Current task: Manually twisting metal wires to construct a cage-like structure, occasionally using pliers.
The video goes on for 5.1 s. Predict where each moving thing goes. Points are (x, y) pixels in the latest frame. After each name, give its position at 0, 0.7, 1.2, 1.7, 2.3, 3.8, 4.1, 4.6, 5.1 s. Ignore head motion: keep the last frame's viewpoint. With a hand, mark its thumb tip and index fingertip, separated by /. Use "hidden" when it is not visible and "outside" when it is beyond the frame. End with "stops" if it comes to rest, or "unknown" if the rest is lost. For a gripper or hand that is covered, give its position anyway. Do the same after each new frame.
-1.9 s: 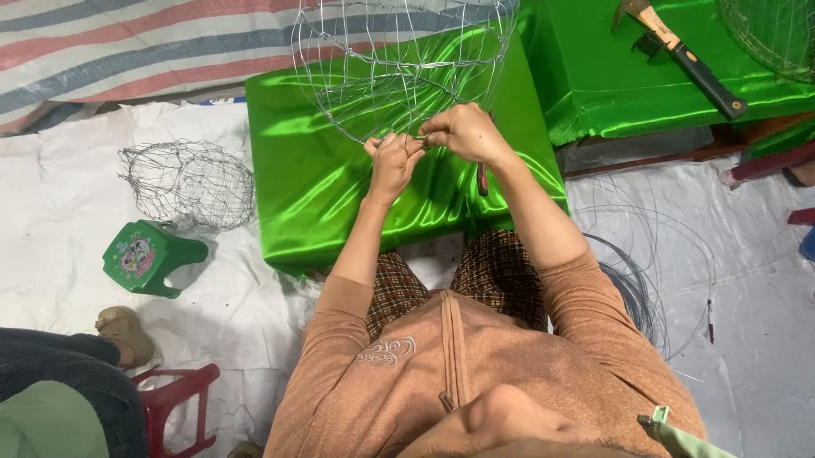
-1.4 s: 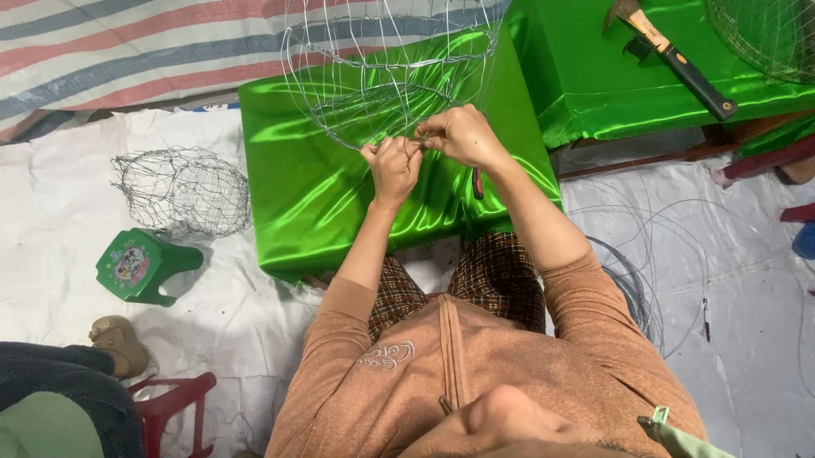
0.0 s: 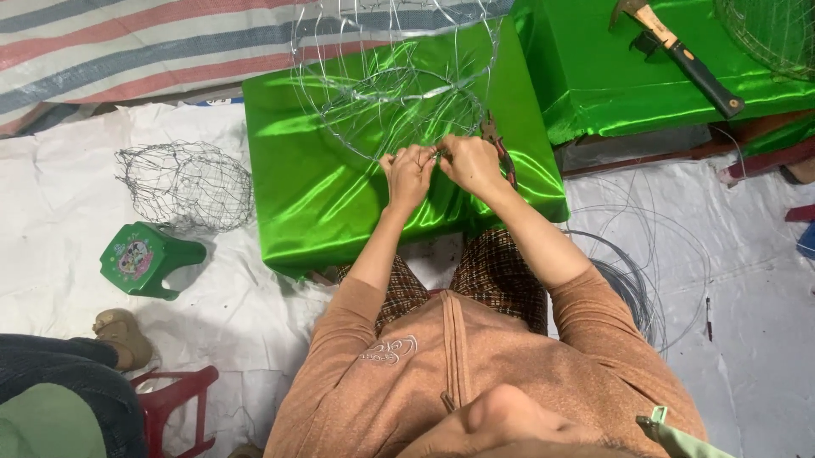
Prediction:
large silver wire cage frame: (396, 69) (393, 82) stops
left hand: (434, 161)/(435, 155) (433, 187)/(437, 174) (429, 188)/(438, 171) (422, 176)/(423, 155) (434, 161)/(434, 149) (413, 185)/(418, 176) (428, 164)/(418, 135) (414, 130)/(404, 119) (420, 126)/(416, 126)
right hand: (439, 162)/(444, 152) (427, 174)/(444, 155) (446, 171)/(451, 151) (435, 172)/(437, 161) (432, 171)/(433, 162) (412, 109)/(429, 121) stops

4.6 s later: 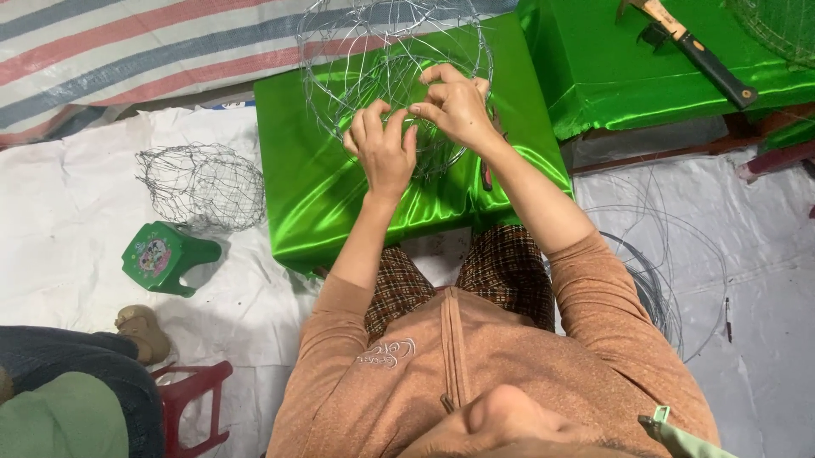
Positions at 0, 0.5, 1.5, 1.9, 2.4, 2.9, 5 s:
long thin wire strand: hidden (411, 112) (412, 108) (411, 107) (409, 104) (408, 101) outside
left hand: (414, 125)/(404, 115) (421, 122)/(417, 121) (422, 118)/(417, 122) (410, 117)/(414, 118) (417, 121)/(409, 109) (423, 115)/(415, 119) (436, 157)/(434, 156)
right hand: (408, 109)/(431, 118) (407, 106)/(426, 119) (408, 98)/(423, 114) (409, 101)/(425, 93) (406, 101)/(417, 97) (406, 97)/(425, 98) outside

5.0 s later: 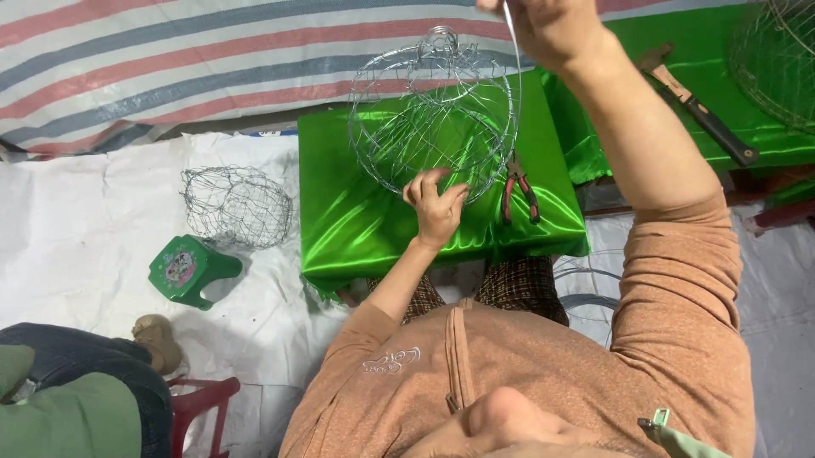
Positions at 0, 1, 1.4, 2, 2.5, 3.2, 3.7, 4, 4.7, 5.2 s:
long thin wire strand: (512, 32) (539, 52) (488, 42) (476, 59) (469, 115) (430, 247) (435, 236) (441, 250) (414, 276) (351, 235)
left hand: (467, 191)/(465, 191) (455, 201)/(444, 178) (456, 194)/(435, 164) (455, 184)/(457, 179) (449, 189)/(456, 186) (419, 294)/(418, 299) (436, 287)/(448, 266) (442, 204)/(448, 198) (406, 280)/(411, 287) (394, 219)/(409, 225)
right hand: (464, 26)/(451, 27) (489, 51)/(473, 67) (439, 55)/(455, 81) (422, 83)/(429, 100) (465, 138)/(458, 145) (447, 130)/(448, 128) (438, 122)/(434, 119) (431, 123)/(428, 110) (420, 134)/(425, 131) (453, 143)/(447, 144)

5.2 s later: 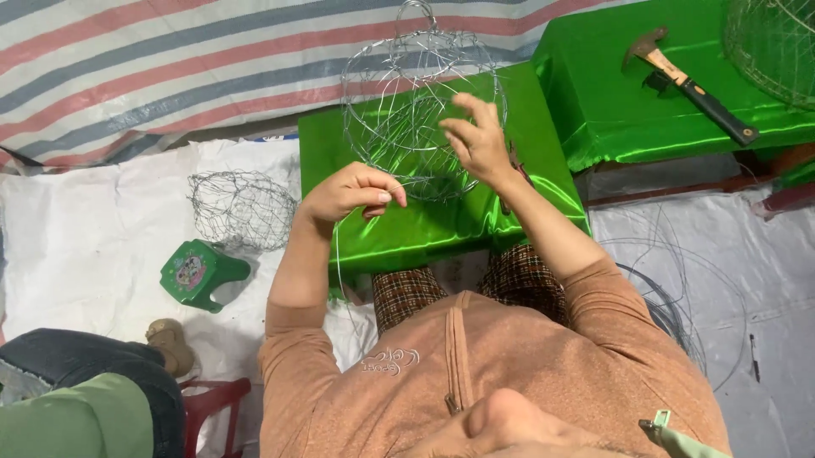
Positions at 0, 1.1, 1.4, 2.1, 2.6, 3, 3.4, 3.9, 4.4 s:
long thin wire strand: (346, 214) (376, 206) (359, 222) (349, 222) (347, 217) (353, 222) (346, 217) (346, 216) (364, 210)
left hand: (388, 197)/(404, 203) (443, 182)/(446, 169) (451, 184)/(449, 171) (451, 179)/(450, 178) (442, 182)/(443, 186) (446, 179)/(444, 185) (444, 180)/(443, 186) (457, 200)/(443, 173) (424, 139)/(428, 133)
right hand: (447, 125)/(442, 127) (468, 191)/(465, 180) (459, 194)/(455, 187) (454, 194)/(456, 196) (440, 154)/(447, 143) (436, 151)/(451, 146) (434, 154)/(442, 133) (435, 151)/(453, 148) (435, 155)/(451, 147)

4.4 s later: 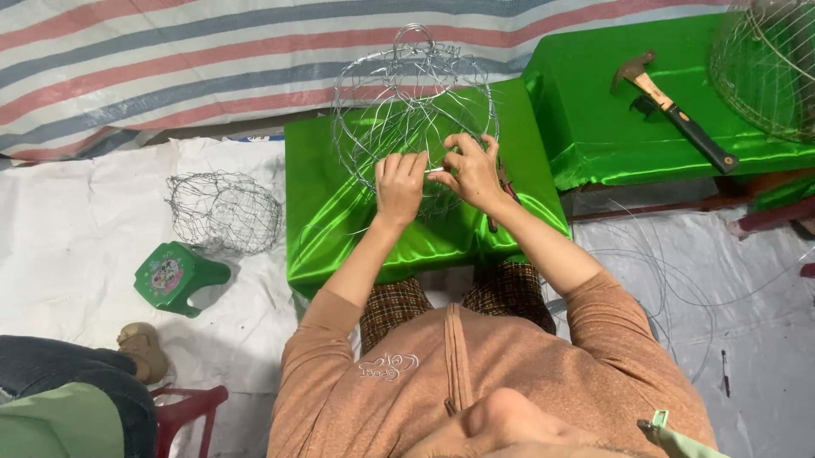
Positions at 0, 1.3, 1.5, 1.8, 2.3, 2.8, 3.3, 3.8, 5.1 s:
long thin wire strand: (357, 230) (327, 189) (325, 183) (322, 179) (323, 173) (334, 149) (341, 148) (381, 39) (409, 34)
left hand: (420, 161)/(425, 155) (421, 180)/(420, 185) (423, 181)/(419, 184) (419, 180)/(418, 183) (417, 178)/(415, 181) (407, 218)/(395, 202) (407, 184)/(422, 183) (422, 100)/(439, 97) (402, 32)/(422, 18)
right hand: (430, 176)/(447, 169) (424, 177)/(444, 172) (425, 178)/(440, 162) (430, 181)/(432, 170) (423, 174)/(428, 170) (426, 174)/(431, 173) (427, 176)/(422, 173) (426, 175)/(425, 176) (403, 166)/(424, 173)

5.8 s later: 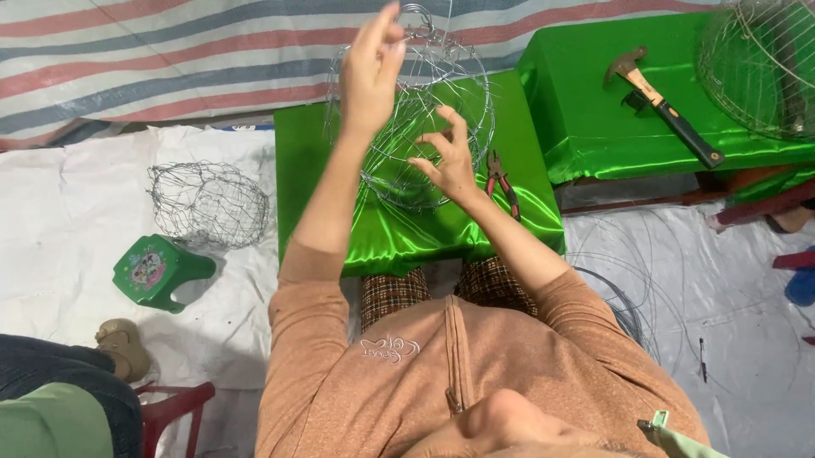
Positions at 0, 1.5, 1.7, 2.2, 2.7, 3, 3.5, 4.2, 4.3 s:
large silver wire cage frame: (411, 114) (419, 102) stops
long thin wire strand: (448, 25) (436, 85) (448, 63) (429, 90) hidden hidden hidden hidden hidden
left hand: (401, 39)/(398, 7) (432, 144)/(441, 145) (437, 144)/(445, 147) (438, 147)/(445, 148) (408, 177)/(401, 161) (433, 139)/(429, 120) (450, 123)/(446, 105) (451, 129)/(450, 133) (451, 131)/(451, 135)
right hand: (404, 156)/(418, 141) (421, 132)/(426, 126) (428, 124)/(434, 109) (425, 91)/(435, 90) (428, 72)/(428, 39) (427, 75)/(430, 46) (452, 67)/(470, 43) (469, 164)/(471, 160) (468, 165)/(472, 160)

